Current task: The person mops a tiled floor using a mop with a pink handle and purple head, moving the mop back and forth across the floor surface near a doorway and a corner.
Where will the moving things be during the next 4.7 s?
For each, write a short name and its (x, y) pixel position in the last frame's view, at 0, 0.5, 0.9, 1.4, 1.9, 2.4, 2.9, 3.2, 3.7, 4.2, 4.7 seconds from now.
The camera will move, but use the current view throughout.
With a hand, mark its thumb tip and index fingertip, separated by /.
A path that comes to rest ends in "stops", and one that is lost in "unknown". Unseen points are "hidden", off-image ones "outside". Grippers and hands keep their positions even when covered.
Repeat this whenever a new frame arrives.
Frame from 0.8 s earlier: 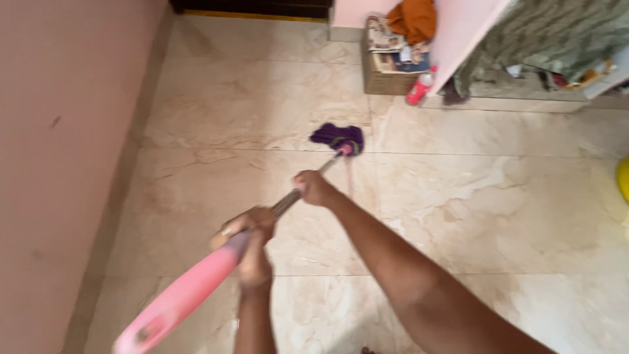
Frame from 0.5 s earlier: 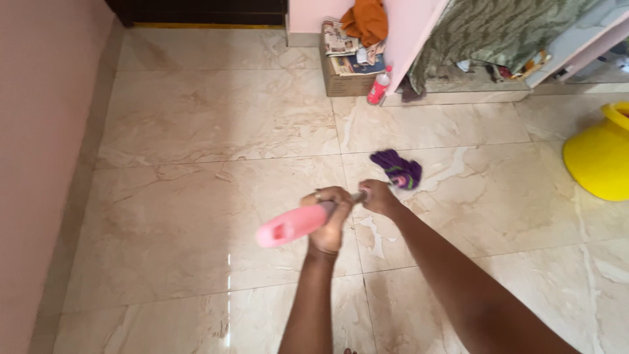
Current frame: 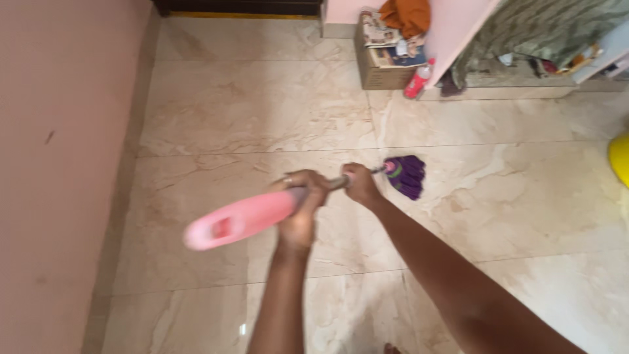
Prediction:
mop with pink handle and purple head: (345, 181) (117, 219) (78, 281) (245, 203) (400, 182) (247, 173) (38, 239) (56, 236) (232, 152) (334, 146) (171, 151)
left hand: (323, 182)/(318, 198) (26, 297)/(15, 325) outside (186, 275)/(188, 284) (401, 185)/(393, 201) (183, 195)/(176, 208) outside outside (134, 76)/(142, 90) (315, 78)/(315, 94) (100, 82)/(73, 119)
right hand: (346, 184)/(345, 180) (137, 218)/(136, 208) (101, 276)/(88, 274) (253, 203)/(243, 199) (392, 190)/(390, 179) (258, 164)/(255, 166) (77, 232)/(60, 228) (93, 229)/(81, 223) (242, 151)/(245, 149) (331, 149)/(333, 149) (190, 151)/(187, 150)

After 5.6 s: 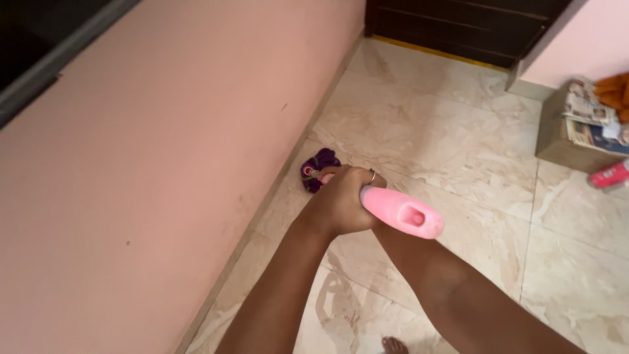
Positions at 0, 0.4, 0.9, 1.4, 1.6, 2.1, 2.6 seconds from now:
mop with pink handle and purple head: (332, 180) (349, 149) (367, 94) (388, 72) (386, 97) (368, 104) (305, 157)
left hand: (381, 212)/(380, 202) (400, 144)/(388, 143) (406, 87)/(397, 88) (400, 91)/(384, 91) (386, 124)/(377, 119) (369, 126)/(363, 123) (310, 174)/(304, 171)
right hand: (331, 152)/(325, 151) (354, 141)/(350, 142) (461, 24)/(431, 32) outside outside outside outside

